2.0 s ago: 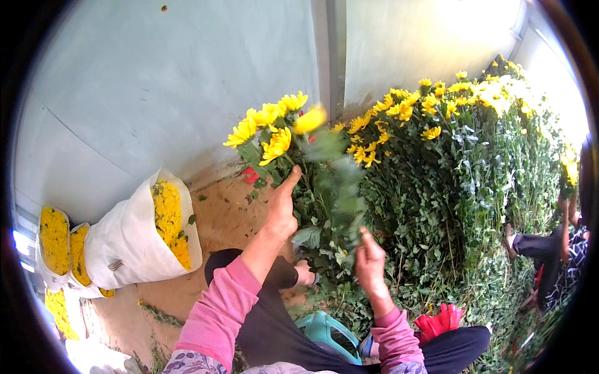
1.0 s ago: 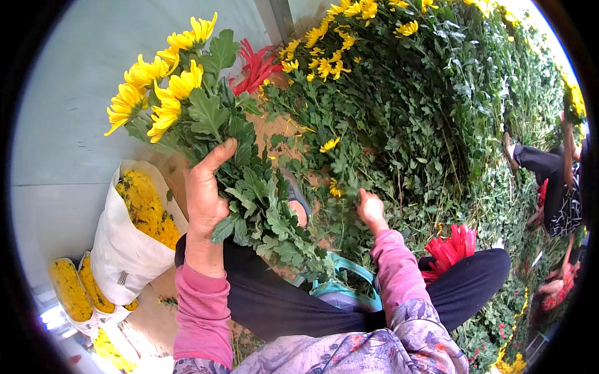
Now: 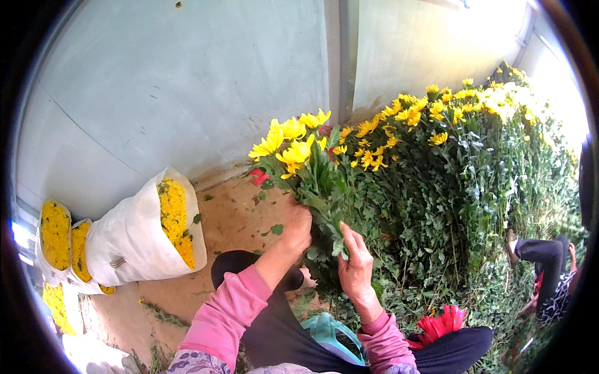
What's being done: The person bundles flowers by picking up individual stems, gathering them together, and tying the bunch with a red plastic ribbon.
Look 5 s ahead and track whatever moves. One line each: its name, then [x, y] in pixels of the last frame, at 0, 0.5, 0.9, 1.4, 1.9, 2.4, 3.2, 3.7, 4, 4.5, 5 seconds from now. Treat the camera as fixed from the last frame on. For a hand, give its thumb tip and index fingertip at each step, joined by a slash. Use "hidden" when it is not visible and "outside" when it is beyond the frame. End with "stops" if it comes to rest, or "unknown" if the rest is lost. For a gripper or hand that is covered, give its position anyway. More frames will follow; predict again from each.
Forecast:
bunch of yellow chrysanthemums: [309, 182] [276, 198] [287, 193] [307, 194] [332, 205] [336, 210] [314, 211] [276, 195] [273, 189] [275, 195] [274, 195]
yellow chrysanthemum stem: [364, 280] [364, 280] [364, 280] [370, 250] [374, 226] [356, 218] hidden hidden hidden hidden hidden
leafy stem with small yellow bloom: hidden hidden hidden hidden hidden hidden hidden [346, 219] [344, 222] [378, 198] [348, 234]
left hand: [313, 197]/[317, 190] [286, 207]/[281, 195] [293, 207]/[282, 186] [316, 214]/[311, 197] [329, 226]/[330, 210] [336, 235]/[339, 218] [314, 221]/[319, 209] [271, 195]/[277, 191] [269, 194]/[272, 188] [271, 193]/[274, 183] [273, 194]/[272, 183]
right hand: [345, 252]/[347, 222] [323, 263]/[323, 248] [362, 263]/[356, 251] [373, 222]/[372, 214] [389, 212]/[390, 194] [360, 203]/[366, 196] [321, 210]/[332, 188] [344, 262]/[363, 246] [339, 255]/[352, 249] [402, 223]/[397, 204] [384, 288]/[388, 279]

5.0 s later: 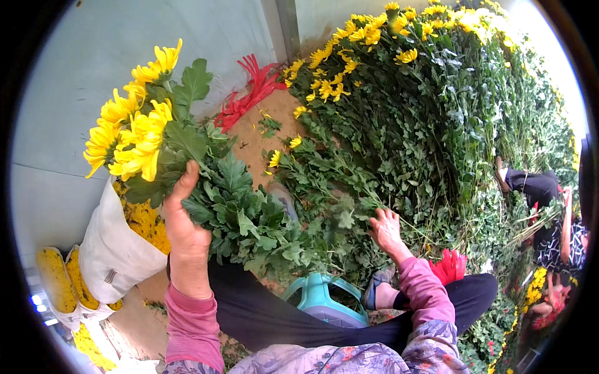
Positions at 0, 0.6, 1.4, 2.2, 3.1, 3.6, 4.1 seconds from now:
bunch of yellow chrysanthemums: [195, 166] [194, 164] [204, 163] [211, 159] [248, 123] [296, 131] [440, 259]
leafy stem with small yellow bud: [342, 159] [326, 146] [341, 155] [321, 165] hidden hidden hidden
left hand: [190, 167]/[191, 152] [190, 181]/[193, 166] [206, 184]/[202, 168] [217, 172]/[216, 160] [248, 160]/[249, 141] [299, 196]/[307, 177] [394, 347]/[452, 300]
right hand: [369, 231]/[371, 221] [343, 177]/[347, 169] [358, 194]/[359, 180] [339, 211]/[340, 192] [318, 212]/[315, 179] [318, 243]/[314, 226] [363, 299]/[379, 290]

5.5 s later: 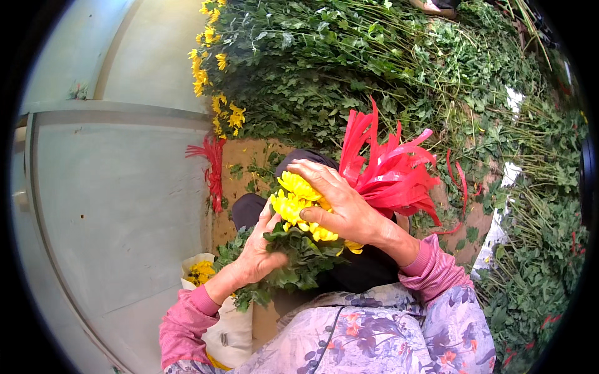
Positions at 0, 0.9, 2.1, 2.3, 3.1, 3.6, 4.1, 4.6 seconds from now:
bunch of yellow chrysanthemums: [295, 243] [292, 244] [295, 244] [298, 245] [284, 238] [284, 252] [294, 228] [294, 226]
left hand: [293, 258]/[287, 208] [290, 283]/[256, 217] [310, 266]/[277, 232] [311, 266]/[282, 230] [291, 254]/[267, 228] [297, 282]/[281, 245] [302, 267]/[247, 212] [305, 246]/[276, 225]
right hand: [301, 217]/[297, 168] [303, 209]/[293, 183] [321, 223]/[298, 178] [317, 223]/[293, 182] [368, 199]/[344, 150] [293, 278]/[280, 264] [304, 244]/[304, 212] [303, 228]/[304, 205]

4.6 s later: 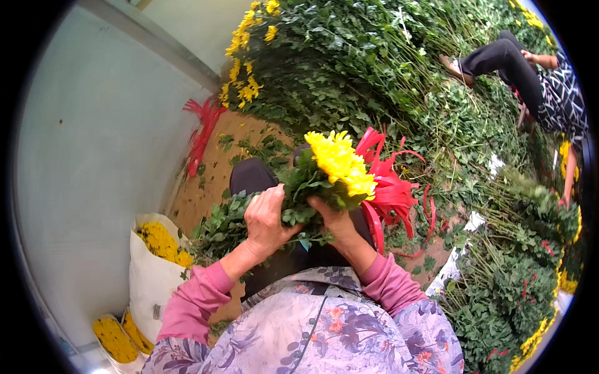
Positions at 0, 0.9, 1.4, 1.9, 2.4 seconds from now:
bunch of yellow chrysanthemums: [298, 196] [204, 156] [107, 196] [212, 210] [274, 201]
green leafy sprig: hidden [233, 179] [246, 199] hidden hidden
left hand: [298, 220]/[285, 188] [219, 177]/[203, 150] [113, 190]/[102, 182] [207, 236]/[198, 220] [274, 230]/[241, 183]
right hand: [307, 200]/[311, 181] [225, 191]/[228, 169] [242, 196]/[239, 194] [206, 249]/[194, 205] [267, 229]/[263, 208]

